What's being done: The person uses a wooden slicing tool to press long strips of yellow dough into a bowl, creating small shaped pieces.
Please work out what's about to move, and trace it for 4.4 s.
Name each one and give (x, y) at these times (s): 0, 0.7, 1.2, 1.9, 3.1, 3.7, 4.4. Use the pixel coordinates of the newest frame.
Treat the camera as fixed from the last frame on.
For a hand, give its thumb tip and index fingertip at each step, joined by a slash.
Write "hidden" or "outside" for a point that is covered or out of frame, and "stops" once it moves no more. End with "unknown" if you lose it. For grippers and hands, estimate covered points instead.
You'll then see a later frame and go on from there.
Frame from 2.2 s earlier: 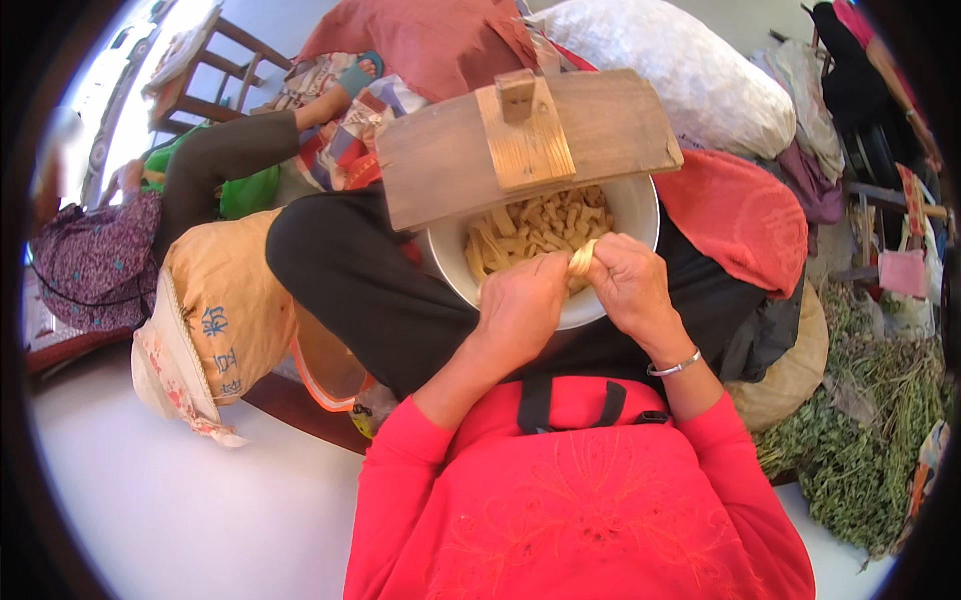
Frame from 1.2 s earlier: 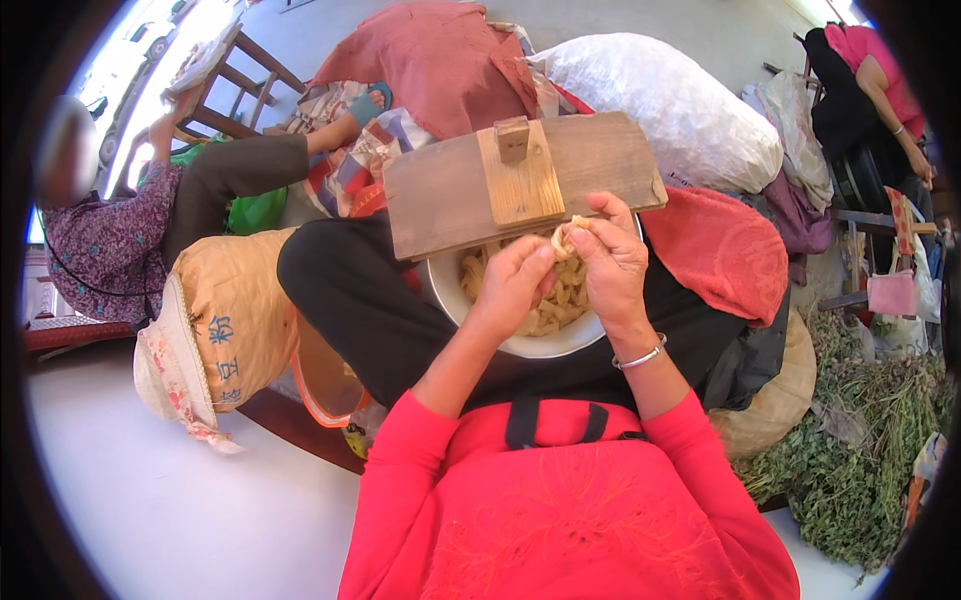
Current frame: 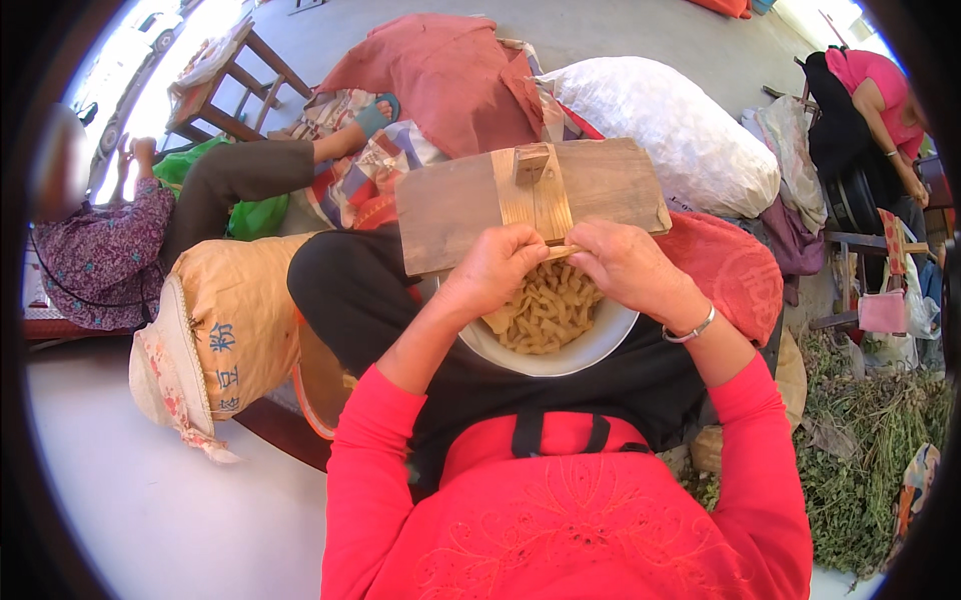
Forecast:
long yellow dough strip: (557, 252) (538, 211) (537, 218) (565, 280) (586, 256) (579, 283) (571, 282)
left hand: (544, 250)/(540, 260) (511, 211)/(515, 212) (509, 208)/(507, 208) (559, 259)/(567, 275) (586, 281)/(590, 280) (568, 290)/(576, 271) (549, 299)/(545, 292)
right hand: (576, 264)/(577, 246) (594, 222)/(600, 223) (579, 224)/(585, 225) (570, 248)/(584, 246) (591, 255)/(589, 240) (575, 276)/(560, 291) (608, 253)/(603, 235)

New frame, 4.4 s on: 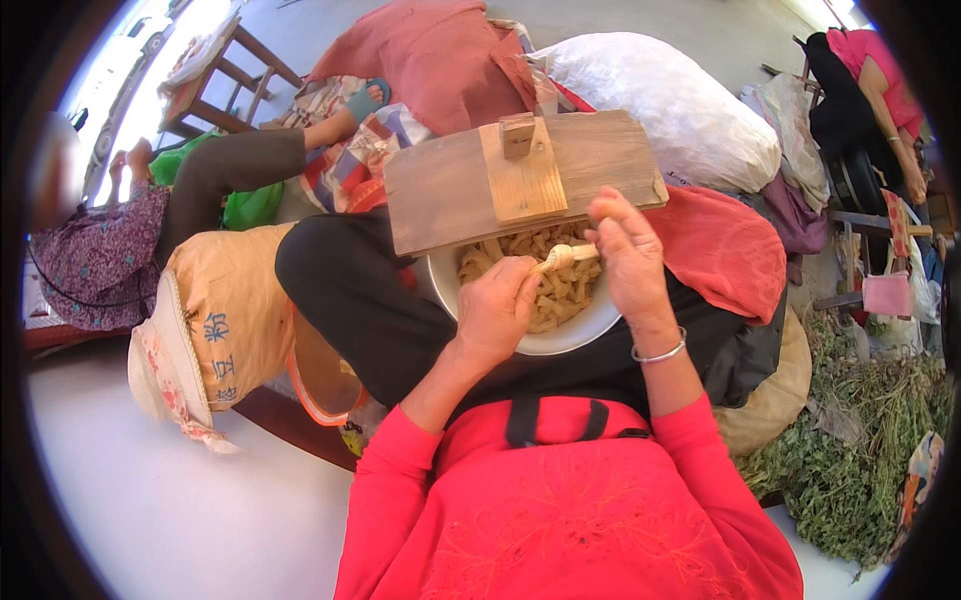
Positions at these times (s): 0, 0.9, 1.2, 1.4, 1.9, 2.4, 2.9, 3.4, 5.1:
long yellow dough strip: (562, 256) (523, 191) (510, 205) (541, 245) (585, 251) (566, 245) (556, 256) (554, 263) (540, 250)
left hand: (539, 276)/(535, 269) (500, 186)/(501, 187) (490, 194)/(487, 194) (538, 215)/(550, 227) (564, 243)/(577, 246) (547, 262)/(555, 248) (560, 264)/(560, 243) (533, 282)/(537, 279) (543, 233)/(549, 234)
right hand: (599, 225)/(593, 207) (553, 186)/(552, 184) (560, 206)/(562, 193) (538, 212)/(548, 207) (564, 253)/(546, 254) (559, 247)/(568, 252) (555, 261)/(543, 261) (576, 240)/(569, 226) (537, 211)/(552, 217)

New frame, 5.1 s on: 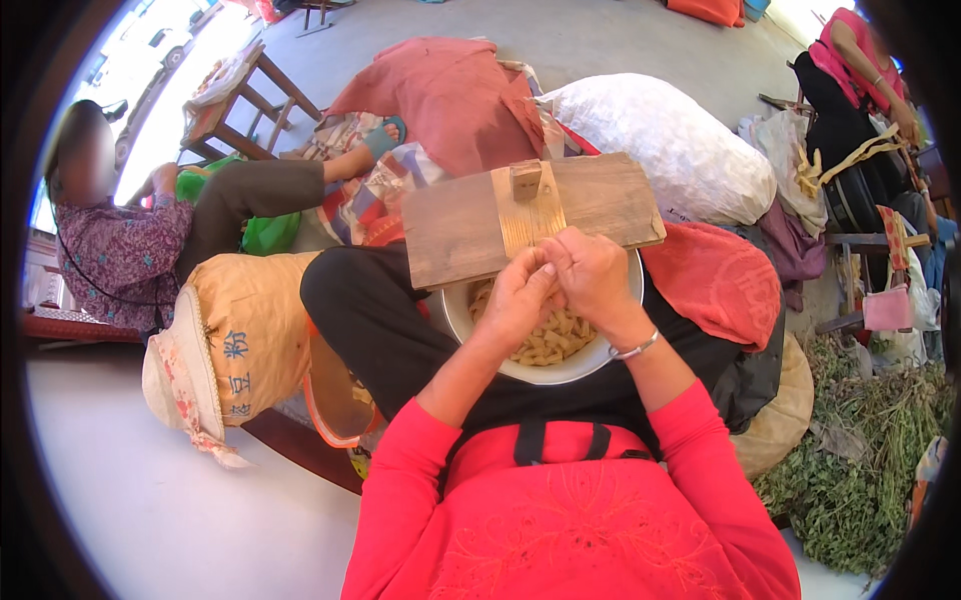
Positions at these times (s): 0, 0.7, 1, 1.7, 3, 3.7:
long yellow dough strip: (550, 285) (576, 267) (571, 283) (563, 280) (523, 227) (533, 317)
left hand: (553, 269)/(558, 270) (579, 297)/(586, 272) (552, 296)/(556, 280) (554, 278)/(557, 281) (505, 221)/(504, 224) (538, 267)/(532, 284)
right hand: (548, 248)/(561, 254) (569, 266)/(562, 242) (574, 283)/(571, 276) (571, 283)/(566, 273) (556, 225)/(555, 222) (543, 322)/(553, 337)

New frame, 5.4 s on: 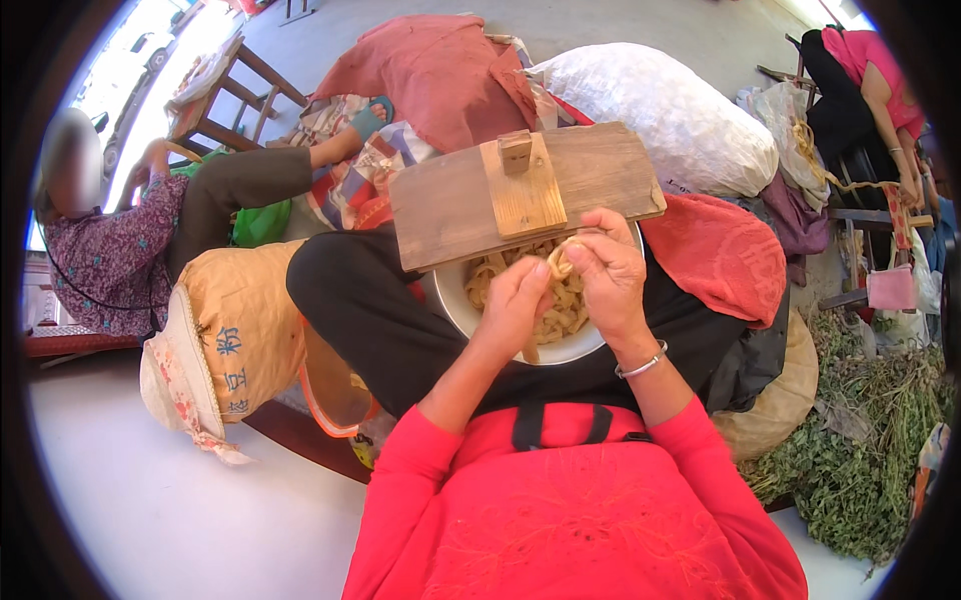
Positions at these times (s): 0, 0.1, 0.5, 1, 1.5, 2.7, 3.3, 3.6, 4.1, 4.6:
long yellow dough strip: (560, 261) (565, 267) (561, 273) (550, 241) (531, 202) (520, 260) (543, 274) (553, 277) (562, 276) (548, 274)
left hand: (551, 262)/(557, 274) (547, 281)/(557, 297) (536, 288)/(537, 279) (534, 244)/(539, 248) (512, 200)/(514, 203) (487, 240)/(508, 232) (534, 280)/(530, 274) (553, 281)/(547, 279) (557, 285)/(556, 277) (544, 279)/(542, 268)
right hand: (569, 254)/(566, 248) (575, 248)/(573, 244) (586, 241)/(582, 224) (572, 234)/(569, 235) (554, 195)/(555, 195) (552, 272)/(542, 265) (550, 301)/(549, 292) (564, 267)/(565, 259) (568, 262)/(568, 267) (555, 279)/(549, 270)

